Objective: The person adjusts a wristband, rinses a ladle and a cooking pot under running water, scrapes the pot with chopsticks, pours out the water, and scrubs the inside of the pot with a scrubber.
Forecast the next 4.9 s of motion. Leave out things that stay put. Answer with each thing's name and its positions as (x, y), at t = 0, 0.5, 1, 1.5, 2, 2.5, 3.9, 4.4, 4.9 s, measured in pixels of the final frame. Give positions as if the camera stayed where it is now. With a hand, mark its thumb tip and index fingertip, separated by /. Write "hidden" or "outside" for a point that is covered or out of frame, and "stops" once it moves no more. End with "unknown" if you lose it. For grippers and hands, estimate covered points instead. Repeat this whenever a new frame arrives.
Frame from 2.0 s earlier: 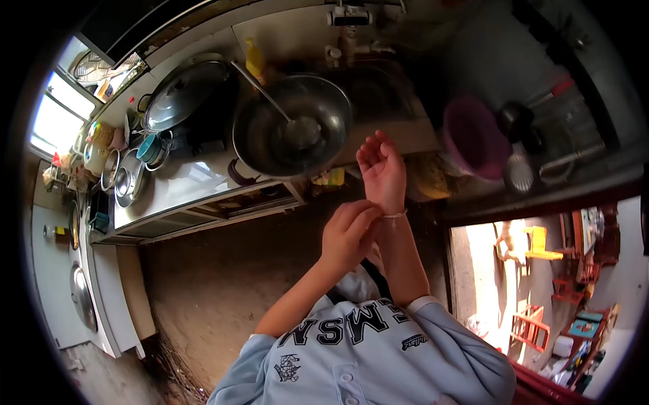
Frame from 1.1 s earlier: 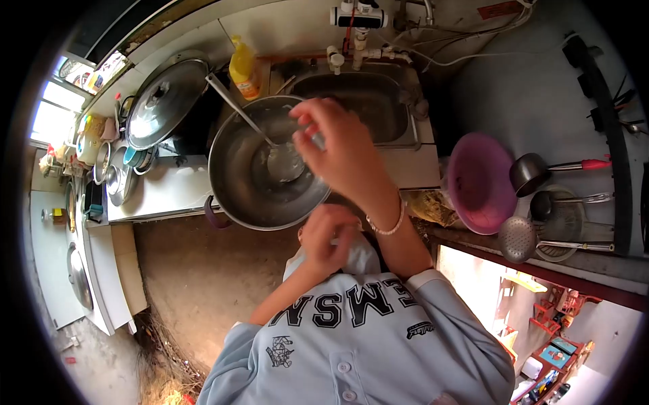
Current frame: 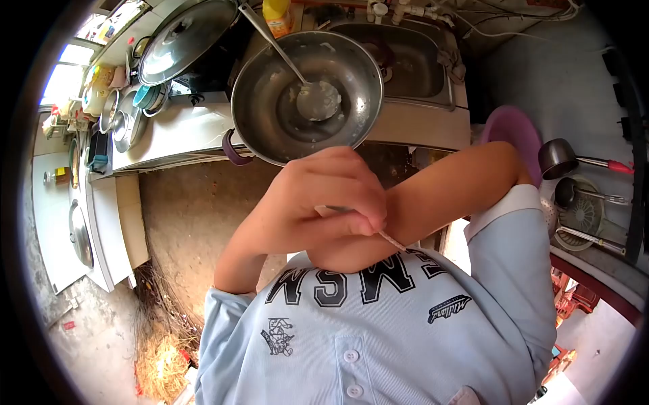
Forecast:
left hand: (380, 227)/(370, 219) (371, 190)/(370, 205) (366, 232)/(362, 210) (359, 228)/(371, 222) (340, 182)/(348, 169) (349, 146)/(352, 131) (337, 185)/(359, 103) (329, 164)/(323, 152) (342, 154)/(341, 149)
right hand: (334, 235)/(330, 226) (348, 249)/(343, 239) (330, 245)/(328, 236) (276, 161)/(275, 159) (252, 94)/(250, 86) (277, 68)/(286, 61) (145, 59)/(161, 22) (212, 39)/(227, 14) (263, 53)/(271, 30)

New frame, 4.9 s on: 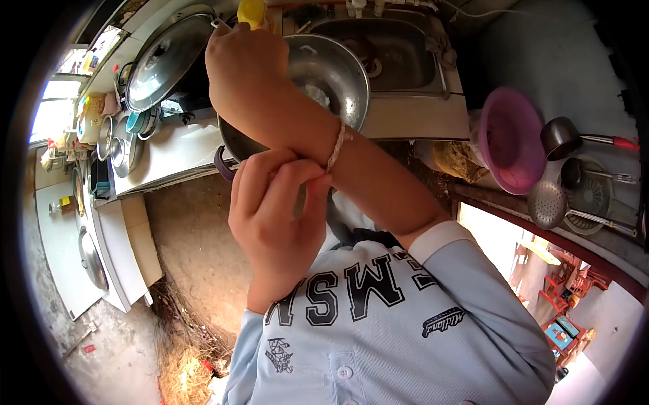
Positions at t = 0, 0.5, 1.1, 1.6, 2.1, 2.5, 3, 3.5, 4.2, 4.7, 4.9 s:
left hand: (316, 173)/(311, 171) (313, 177)/(315, 169) (304, 165)/(305, 161) (291, 158)/(285, 146) (333, 158)/(327, 138) (340, 154)/(336, 147) (321, 150)/(323, 142) (333, 159)/(327, 155) (323, 130)/(321, 124) (321, 142)/(324, 144) (299, 156)/(301, 146)
right hand: (229, 73)/(233, 48) (240, 93)/(245, 60) (236, 109)/(237, 74) (242, 102)/(245, 94) (269, 105)/(264, 93) (274, 107)/(267, 94) (264, 106)/(261, 90) (264, 101)/(263, 88) (262, 108)/(265, 85) stops

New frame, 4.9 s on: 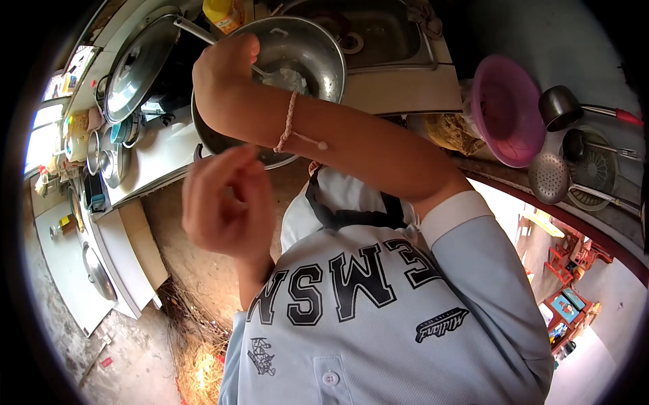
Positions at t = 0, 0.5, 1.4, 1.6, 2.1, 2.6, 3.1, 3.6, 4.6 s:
left hand: (250, 153)/(245, 144) (283, 151)/(278, 143) (275, 144)/(261, 141) (272, 142)/(264, 132) (303, 172)/(304, 166) (298, 141)/(281, 140) (306, 139)/(302, 136) (299, 128)/(285, 118) (353, 152)/(351, 134)
right hand: (227, 100)/(228, 77) (239, 106)/(230, 90) (222, 104)/(223, 81) (224, 110)/(225, 86) (223, 110)/(224, 89) (193, 32)/(207, 27) (192, 4)/outside (203, 4)/(194, 11) (132, 52)/(131, 65)

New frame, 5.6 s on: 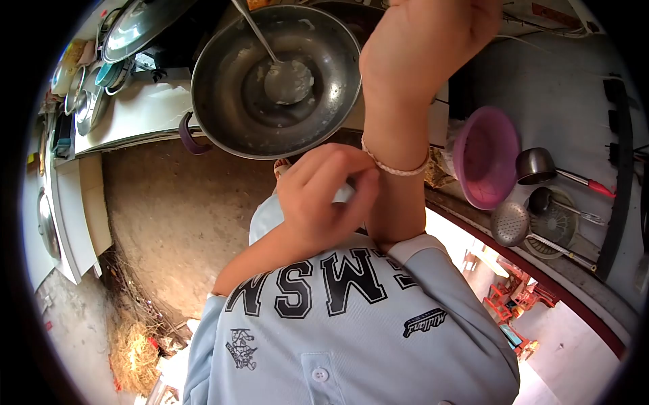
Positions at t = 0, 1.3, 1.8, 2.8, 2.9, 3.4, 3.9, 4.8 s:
left hand: (362, 171)/(366, 169) (359, 155)/(355, 147) (353, 152)/(356, 146) (371, 157)/(377, 152) (377, 161)/(379, 151) (368, 148)/(387, 143) (384, 160)/(391, 157) (314, 166)/(312, 144)

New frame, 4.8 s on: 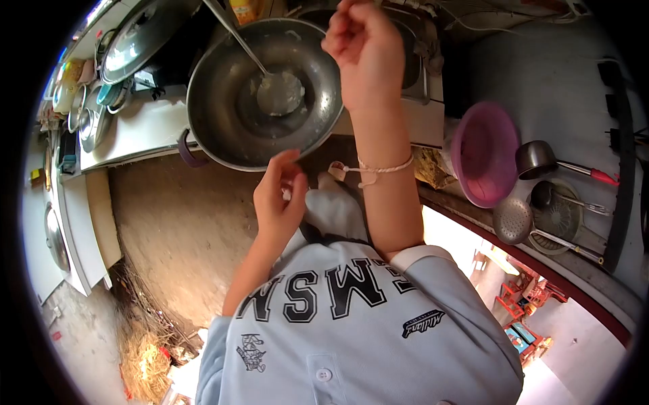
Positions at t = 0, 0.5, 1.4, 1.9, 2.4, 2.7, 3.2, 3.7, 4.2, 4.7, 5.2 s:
steel cooking pot with purple handles: (266, 94) (266, 94) (324, 52) (371, 38) (366, 37) (365, 36) (364, 36) (363, 37) (361, 35) (359, 34) (352, 32)
long-handled steel ladle: (267, 73) (267, 73) (267, 73) (267, 73) (267, 73) (267, 73) (267, 73) (267, 73) (267, 73) (267, 73) (350, 14)
left hand: (299, 174)/(296, 153) (176, 170)/(166, 162) (220, 69)/(221, 82) (280, 36)/(280, 47) (275, 37)/(279, 47) (263, 29)/(258, 30) (316, 44)/(313, 34) (316, 47)/(314, 38) stops
right hand: (357, 9)/(344, 13) (321, 72)/(333, 41) (422, 32)/(423, 34) (443, 33)/(446, 38) (436, 35)/(436, 39) outside outside outside outside outside (347, 29)/(353, 30)

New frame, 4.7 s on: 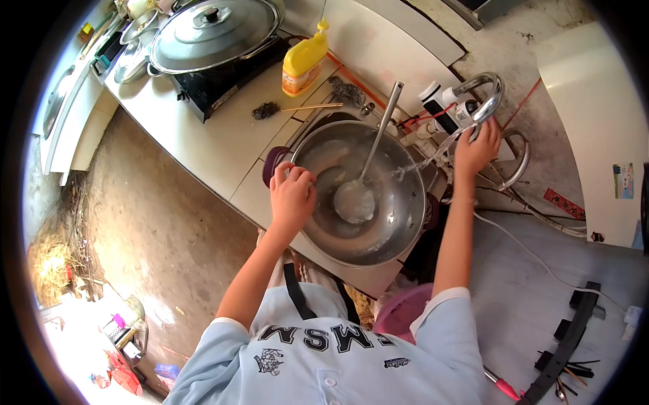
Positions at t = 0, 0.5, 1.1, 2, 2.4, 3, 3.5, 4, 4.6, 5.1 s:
long-handled steel ladle: (363, 176) (371, 163) (395, 156) (391, 206) (398, 206) (400, 205) (407, 206) (409, 204) (402, 192) (396, 187)
left hand: (309, 187)/(312, 181) (312, 188)/(313, 182) (329, 188)/(333, 173) (375, 157)/(375, 156) (388, 168)/(387, 162) (386, 159)/(387, 170) (398, 172)/(404, 151) (400, 175)/(403, 158) (411, 178)/(416, 182) (402, 167)/(402, 166)
right hand: (480, 122)/(485, 114) (360, 163)/(367, 165) (398, 147)/(391, 169) (384, 198)/(385, 198) (394, 209)/(390, 204) (396, 208)/(392, 206) (403, 211)/(397, 213) (404, 209)/(396, 210) (395, 201)/(392, 199) (389, 228)/(389, 210)

